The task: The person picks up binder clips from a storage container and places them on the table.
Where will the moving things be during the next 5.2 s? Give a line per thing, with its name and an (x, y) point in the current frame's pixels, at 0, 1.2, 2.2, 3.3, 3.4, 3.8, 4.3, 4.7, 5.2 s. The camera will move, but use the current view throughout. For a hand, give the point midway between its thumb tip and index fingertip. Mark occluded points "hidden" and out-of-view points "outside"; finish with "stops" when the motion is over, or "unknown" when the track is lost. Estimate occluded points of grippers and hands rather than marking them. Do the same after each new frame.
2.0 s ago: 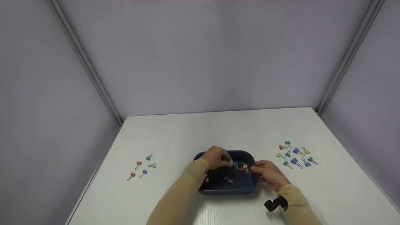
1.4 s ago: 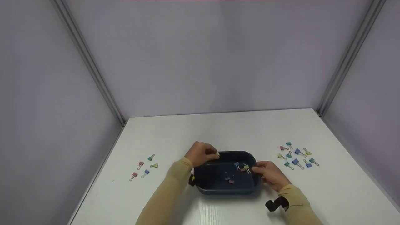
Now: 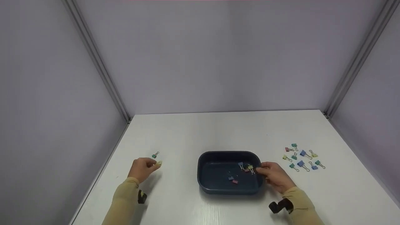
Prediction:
yellow binder clip: (159, 164) (158, 172) stops
left hand: (157, 165) (157, 162) (196, 147) (229, 159) (230, 160) (230, 169) (232, 176) stops

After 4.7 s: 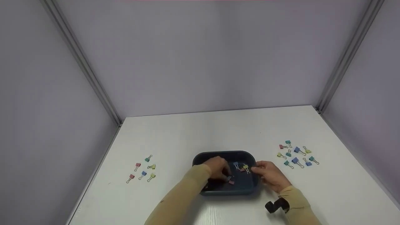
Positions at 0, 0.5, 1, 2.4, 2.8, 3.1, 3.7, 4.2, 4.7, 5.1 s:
blue binder clip: (229, 178) (229, 176) (230, 169) (171, 151) (141, 163) (131, 172) (126, 172) stops
left hand: (228, 178) (227, 177) (230, 169) (171, 152) (140, 164) (130, 173) (124, 174) (123, 170) (131, 159) (148, 151)

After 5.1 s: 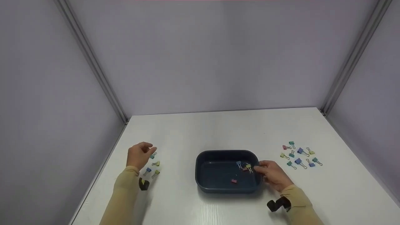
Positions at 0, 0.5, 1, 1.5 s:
left hand: (153, 148) (167, 146) (183, 144) (199, 146)

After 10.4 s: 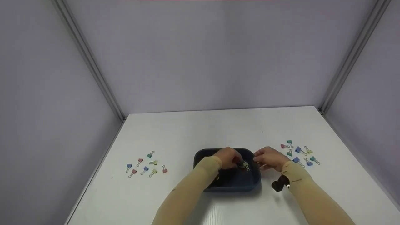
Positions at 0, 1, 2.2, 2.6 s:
pink binder clip: (242, 166) (243, 166) (244, 162) (237, 152)

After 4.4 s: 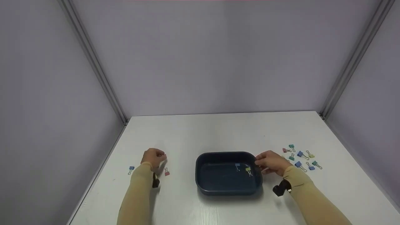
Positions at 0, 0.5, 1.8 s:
left hand: (164, 156) (162, 155) (197, 138)

